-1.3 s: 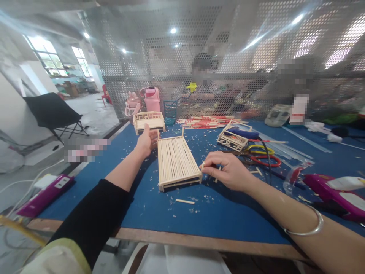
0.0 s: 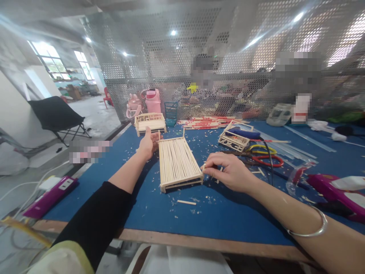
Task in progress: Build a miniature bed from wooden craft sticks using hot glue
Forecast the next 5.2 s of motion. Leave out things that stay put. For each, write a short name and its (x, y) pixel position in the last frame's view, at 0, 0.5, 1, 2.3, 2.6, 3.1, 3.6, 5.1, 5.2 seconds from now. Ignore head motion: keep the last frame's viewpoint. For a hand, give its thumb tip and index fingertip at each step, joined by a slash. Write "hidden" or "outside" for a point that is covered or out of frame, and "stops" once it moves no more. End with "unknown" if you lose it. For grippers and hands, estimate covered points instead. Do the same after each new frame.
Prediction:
left hand: (146, 126)/(161, 133) (146, 126)/(161, 134) (146, 126)/(161, 133) (169, 133)/(171, 137) (198, 182)/(198, 170) (198, 173)/(198, 177) (200, 173)/(200, 176) stops

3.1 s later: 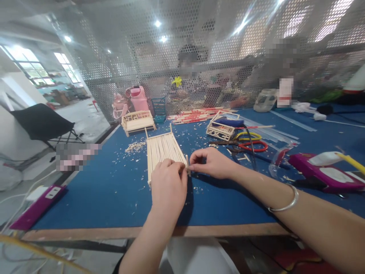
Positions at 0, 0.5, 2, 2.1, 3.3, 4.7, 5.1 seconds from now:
flat craft-stick bed frame with corner posts: (165, 154) (166, 154) (166, 154) (166, 154) (166, 153) (169, 158) (177, 157)
left hand: (184, 168)/(185, 171) (186, 167)/(187, 170) (187, 166)/(186, 170) (187, 166)/(186, 170) (179, 169)/(180, 166) (153, 189)/(153, 176) (171, 189)/(173, 176)
right hand: (189, 168)/(193, 169) (190, 168)/(192, 169) (188, 161)/(191, 167) (187, 161)/(191, 167) (197, 154)/(197, 157) (210, 198)/(209, 205) (193, 195)/(192, 200)

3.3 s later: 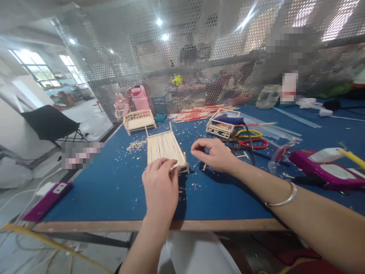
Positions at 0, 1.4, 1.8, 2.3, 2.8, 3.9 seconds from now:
flat craft-stick bed frame with corner posts: (165, 151) (167, 157) (176, 155) stops
short wooden stick: (180, 192) (180, 192) (180, 192) (174, 189) (162, 170) (169, 173)
left hand: (177, 167)/(177, 163) (151, 185)/(152, 173) (169, 185)/(171, 173) (156, 194)/(154, 181) (163, 172)/(164, 167) (169, 174)/(172, 167)
right hand: (194, 151)/(194, 155) (205, 194)/(204, 201) (190, 192)/(189, 197) (178, 192)/(176, 199) (175, 196)/(174, 184) (175, 195)/(173, 184)

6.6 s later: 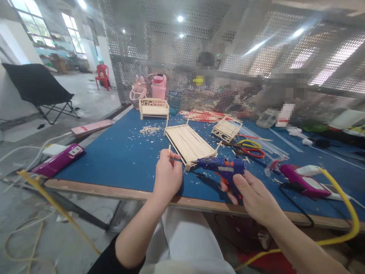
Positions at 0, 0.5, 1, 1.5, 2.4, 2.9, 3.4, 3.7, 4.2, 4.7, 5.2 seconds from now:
blue hot glue gun: (226, 167) (227, 167) (234, 169) (254, 113) (239, 126) stops
short wooden stick: (169, 151) (170, 151) (170, 150) (173, 150) (193, 149) (193, 158) (192, 159) (192, 158) (192, 157) (189, 158) (188, 157)
left hand: (175, 163)/(175, 158) (175, 163)/(176, 159) (175, 164)/(176, 159) (174, 151)/(179, 158) (193, 152)/(194, 152) (185, 166)/(178, 151) (188, 166)/(181, 149) (188, 165)/(181, 149) (188, 166)/(182, 150) (189, 162)/(185, 155) (188, 162)/(185, 157)
right hand: (231, 172)/(225, 183) (234, 173)/(231, 186) (240, 175)/(237, 188) (247, 117)/(247, 116) (192, 149)/(186, 148) (193, 152)/(193, 155) (192, 154)/(191, 157) (192, 153)/(191, 156) (193, 154)/(190, 157) (191, 155)/(189, 159) (189, 154)/(188, 159)

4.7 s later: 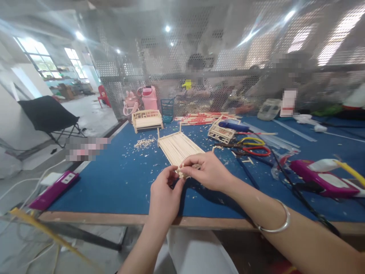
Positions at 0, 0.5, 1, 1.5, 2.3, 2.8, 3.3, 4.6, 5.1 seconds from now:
left hand: (182, 176)/(179, 168) (181, 177)/(178, 170) (181, 178)/(178, 171) (180, 181)/(178, 169) (181, 182)/(172, 163) stops

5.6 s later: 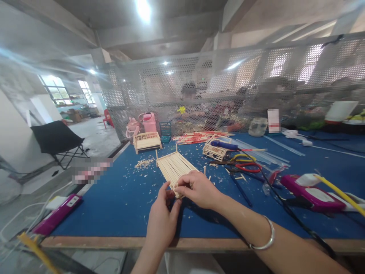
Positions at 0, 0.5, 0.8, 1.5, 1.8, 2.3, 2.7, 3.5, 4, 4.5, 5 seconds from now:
flat craft-stick bed frame with corner posts: (177, 170) (178, 171) (179, 174) (179, 174) (182, 174) (182, 174) (177, 170) (170, 169) (167, 171) stops
short wooden stick: (176, 191) (178, 192) (179, 190) (179, 190) (179, 190) (179, 190) (190, 183) (191, 176) (190, 176) stops
short wooden stick: hidden hidden hidden hidden (209, 182) (209, 182) (209, 182) (199, 171) (196, 169) (196, 166) (196, 166)
left hand: (177, 198)/(171, 183) (179, 200)/(173, 183) (180, 201)/(172, 183) (179, 202)/(173, 183) (177, 197)/(170, 183) (168, 173)/(166, 175) (173, 176)/(170, 175) (171, 184)/(174, 180) (172, 180)/(175, 184) (183, 159)/(182, 163) (178, 157)/(180, 157)
right hand: (177, 188)/(178, 194) (177, 190)/(177, 195) (188, 175)/(178, 174) (194, 177)/(184, 171) (232, 145)/(238, 132) (213, 185)/(211, 182) (205, 170)/(201, 171) (203, 173)/(203, 172) (204, 169)/(203, 171) (201, 168)/(203, 170) (208, 162)/(197, 159)

